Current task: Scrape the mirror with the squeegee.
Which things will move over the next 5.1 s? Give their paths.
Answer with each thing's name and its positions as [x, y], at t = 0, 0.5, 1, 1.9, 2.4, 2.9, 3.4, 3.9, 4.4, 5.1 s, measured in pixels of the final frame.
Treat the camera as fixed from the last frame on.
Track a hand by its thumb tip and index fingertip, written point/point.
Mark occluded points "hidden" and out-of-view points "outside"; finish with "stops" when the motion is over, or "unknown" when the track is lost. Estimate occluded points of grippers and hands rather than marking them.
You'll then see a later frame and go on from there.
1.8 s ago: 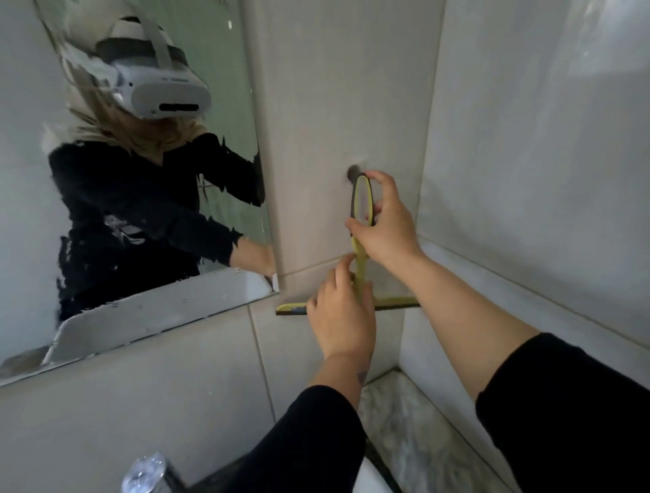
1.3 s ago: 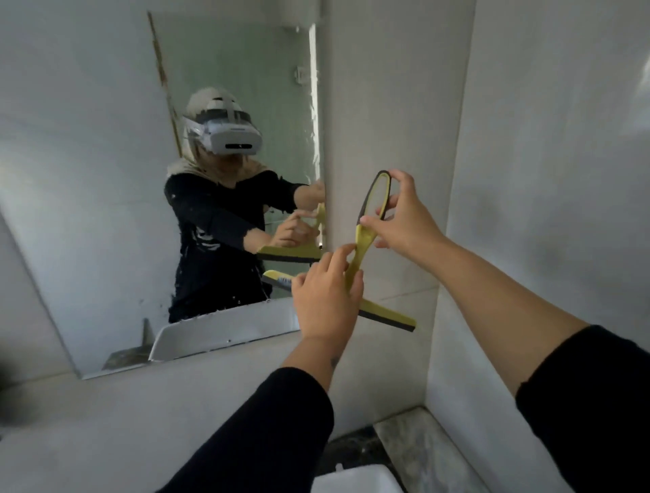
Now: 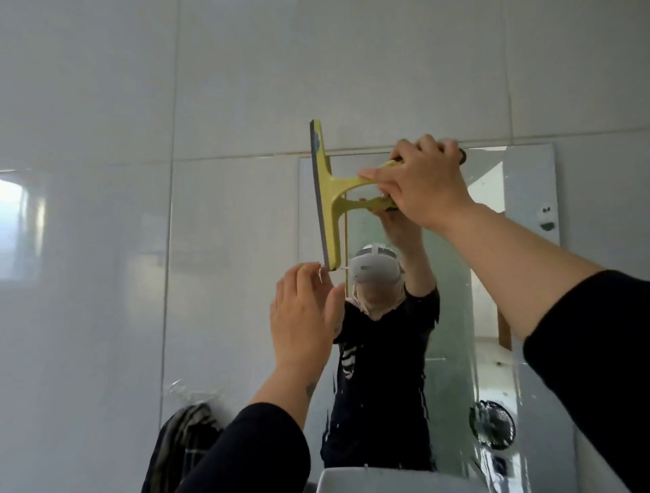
yellow squeegee: [355, 182] [335, 168] [414, 172] [569, 196] [488, 227] [390, 242] [402, 252] [491, 250] [556, 293] [407, 314]
left hand: [337, 286]/[318, 265] [362, 297]/[323, 263] [391, 293]/[351, 252] [394, 302]/[357, 257] [386, 301]/[348, 258] [361, 316]/[317, 279] [365, 315]/[305, 275] [385, 322]/[342, 279] [396, 332]/[348, 284] [345, 341]/[308, 295]
right hand: [379, 173]/[358, 160] [365, 160]/[337, 145] [444, 164]/[415, 148] [551, 213]/[547, 186] [457, 244]/[478, 219] [375, 259]/[390, 227] [415, 258]/[397, 228] [499, 265]/[475, 235] [528, 314]/[521, 275] [387, 333]/[402, 297]

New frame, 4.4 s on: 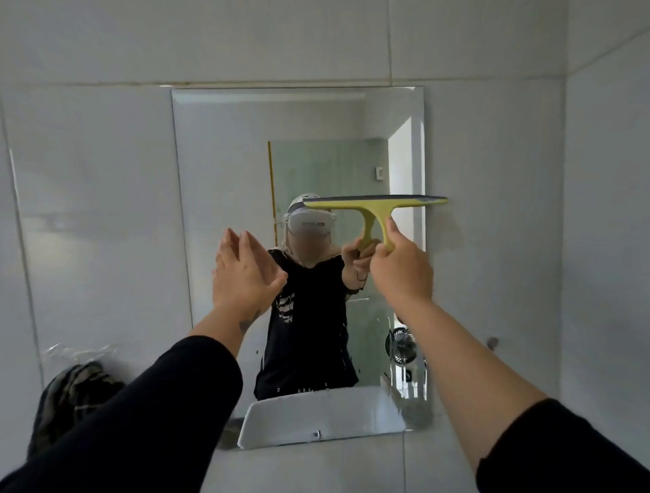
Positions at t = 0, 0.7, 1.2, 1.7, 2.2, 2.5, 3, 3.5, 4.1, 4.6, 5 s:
yellow squeegee: [384, 217] [280, 242] [248, 259] [318, 257] [381, 277] [374, 301] [295, 318] [267, 337] [343, 335] [386, 356] [369, 383]
left hand: [286, 271]/[238, 229] [236, 284]/[194, 242] [226, 301]/[185, 257] [278, 320]/[248, 273] [280, 339]/[258, 288] [278, 337]/[256, 286] [241, 342]/[216, 291] [236, 356]/[211, 306] [284, 371]/[266, 318] [296, 375]/[277, 319] [286, 374]/[273, 324]
right hand: [388, 243]/[388, 211] [270, 271]/[286, 237] [271, 288]/[254, 251] [345, 283]/[321, 252] [391, 304]/[384, 270] [369, 329]/[377, 295] [286, 349]/[300, 314] [288, 369]/[272, 328] [369, 365]/[348, 327] [394, 390]/[387, 350] [361, 414]/[370, 378]

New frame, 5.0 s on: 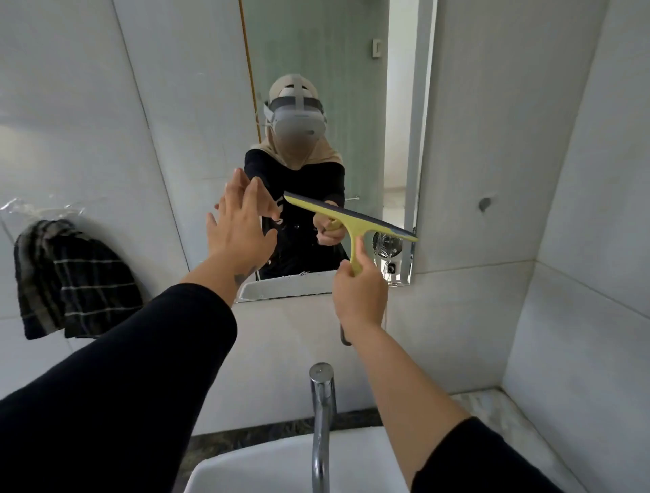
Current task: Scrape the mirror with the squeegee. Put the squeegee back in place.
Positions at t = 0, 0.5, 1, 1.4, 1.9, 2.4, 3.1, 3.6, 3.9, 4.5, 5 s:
yellow squeegee: [356, 234] [260, 268] [241, 293] [308, 291] [381, 297] [400, 324] [488, 328] [499, 294] [497, 283] [487, 250] [489, 248]
left hand: [272, 230]/[254, 180] [213, 279]/[193, 233] [231, 301]/[211, 258] [278, 306]/[261, 262] [329, 306]/[325, 259] [333, 312]/[328, 260] [453, 321]/[461, 305] [455, 302]/[470, 268] [458, 312]/[467, 271] [481, 312]/[475, 257] [488, 308]/[476, 254]
right hand: [348, 261]/[358, 231] [265, 288]/[278, 253] [291, 301]/[263, 265] [349, 299]/[323, 265] [395, 311]/[385, 279] [403, 337]/[397, 307] [476, 341]/[481, 318] [505, 245]/[546, 232] [484, 247]/[521, 236] [472, 227]/[487, 210] [470, 228]/[484, 211]

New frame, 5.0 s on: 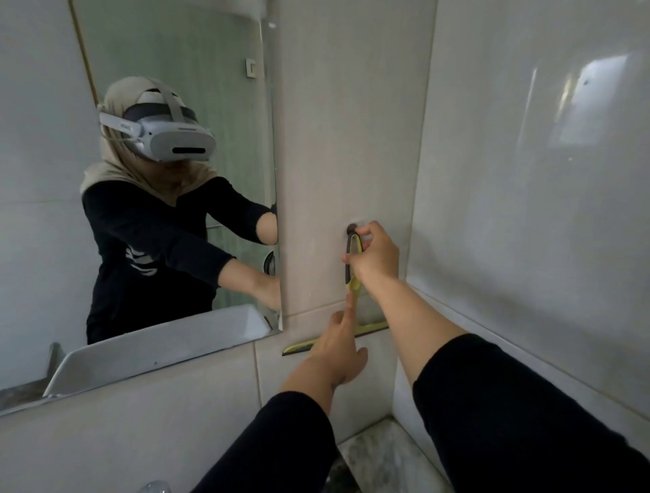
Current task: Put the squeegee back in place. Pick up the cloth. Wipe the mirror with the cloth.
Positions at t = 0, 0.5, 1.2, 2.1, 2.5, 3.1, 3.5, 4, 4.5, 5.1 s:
yellow squeegee: [353, 287] [298, 216] stops
left hand: [367, 346]/[350, 285] [332, 344]/[332, 314] outside outside outside outside outside outside outside outside
right hand: [341, 256]/[353, 237] [343, 293]/[355, 267] outside outside outside unknown

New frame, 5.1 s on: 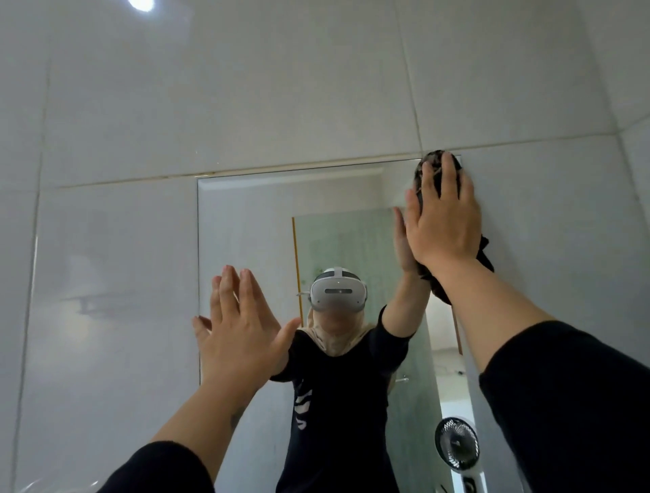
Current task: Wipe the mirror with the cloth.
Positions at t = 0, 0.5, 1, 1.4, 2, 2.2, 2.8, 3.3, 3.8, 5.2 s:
dark plaid cloth: [447, 219] [372, 241] [243, 276] [306, 294] [464, 323] [430, 339] [261, 385] [401, 376] [477, 409] [433, 488]
left hand: [298, 311]/[239, 265] [282, 309]/[235, 264] [221, 362]/[167, 322] [258, 379]/[197, 336] [262, 383]/[200, 337] [263, 381]/[200, 335] [187, 363]/[209, 337] [241, 408]/[210, 370] [253, 413]/[214, 370] outside/[195, 480]
right hand: [413, 192]/[432, 166] [332, 218]/[351, 197] [183, 275]/[203, 243] [260, 289]/[267, 249] [437, 299]/[454, 271] [399, 315]/[419, 284] [212, 387]/[211, 349] [364, 357]/[367, 319] [445, 381]/[465, 349] [410, 463]/[409, 417]

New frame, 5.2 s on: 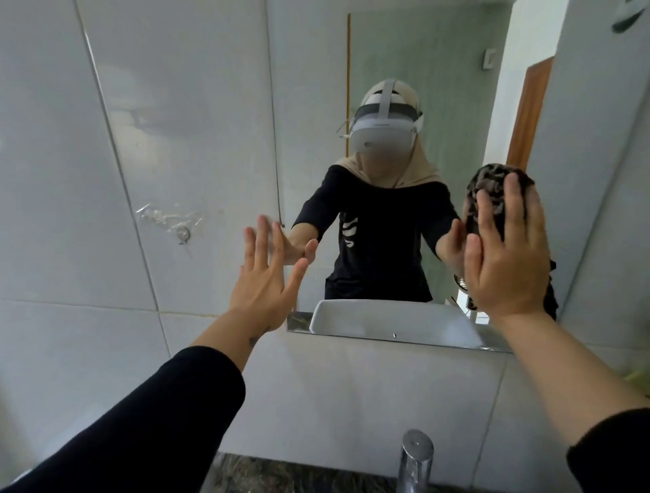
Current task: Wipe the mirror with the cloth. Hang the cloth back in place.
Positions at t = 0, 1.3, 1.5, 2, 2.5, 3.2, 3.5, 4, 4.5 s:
dark plaid cloth: [508, 234] [353, 300] [410, 308] [513, 336] [355, 336] [212, 315] [175, 283] [184, 276] [179, 285]
left hand: [305, 258]/[274, 221] [303, 293]/[276, 244] [303, 294]/[276, 243] [303, 293]/[273, 244] [286, 292]/[278, 252] [174, 272]/[164, 243] [124, 240]/[147, 213] [143, 246]/[166, 215] [151, 247]/[166, 216]
right hand: [478, 225]/[489, 189] [304, 308]/[298, 276] [370, 305]/[363, 272] [492, 340]/[514, 313] [325, 329]/[314, 304] [202, 276]/[197, 242] [180, 243]/[177, 222] [221, 241]/[193, 214] [190, 227]/[168, 210]

